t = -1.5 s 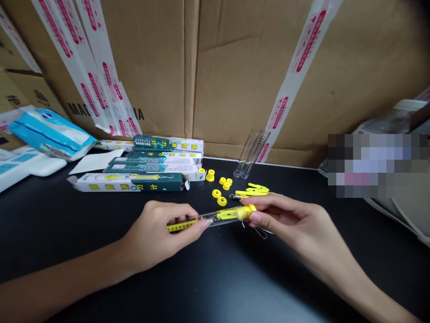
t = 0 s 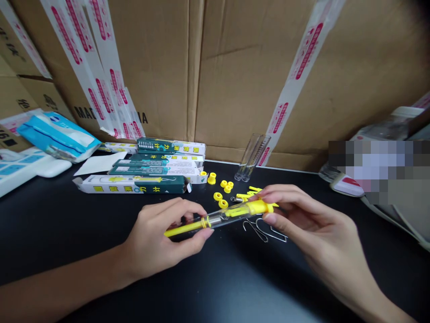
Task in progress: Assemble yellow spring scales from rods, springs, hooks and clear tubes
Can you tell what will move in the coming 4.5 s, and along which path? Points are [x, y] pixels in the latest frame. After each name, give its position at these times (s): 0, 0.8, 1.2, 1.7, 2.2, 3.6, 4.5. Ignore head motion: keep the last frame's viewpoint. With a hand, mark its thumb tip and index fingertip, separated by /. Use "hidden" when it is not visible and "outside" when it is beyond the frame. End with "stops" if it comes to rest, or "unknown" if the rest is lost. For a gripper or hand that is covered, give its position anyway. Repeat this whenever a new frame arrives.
yellow spring scale with clear tube: [219, 219] [212, 226] [212, 225] [214, 225] [216, 220] [216, 206] [214, 212]
left hand: [205, 226]/[206, 220] [207, 231]/[211, 227] [206, 229]/[210, 226] [206, 233]/[212, 223] [207, 227]/[210, 209] [193, 200]/[195, 210] [205, 219]/[203, 206]
right hand: [261, 212]/[263, 204] [248, 217]/[243, 207] [245, 221]/[245, 207] [246, 209]/[243, 208] [253, 205]/[248, 199] [261, 197]/[253, 192] [250, 207]/[245, 203]

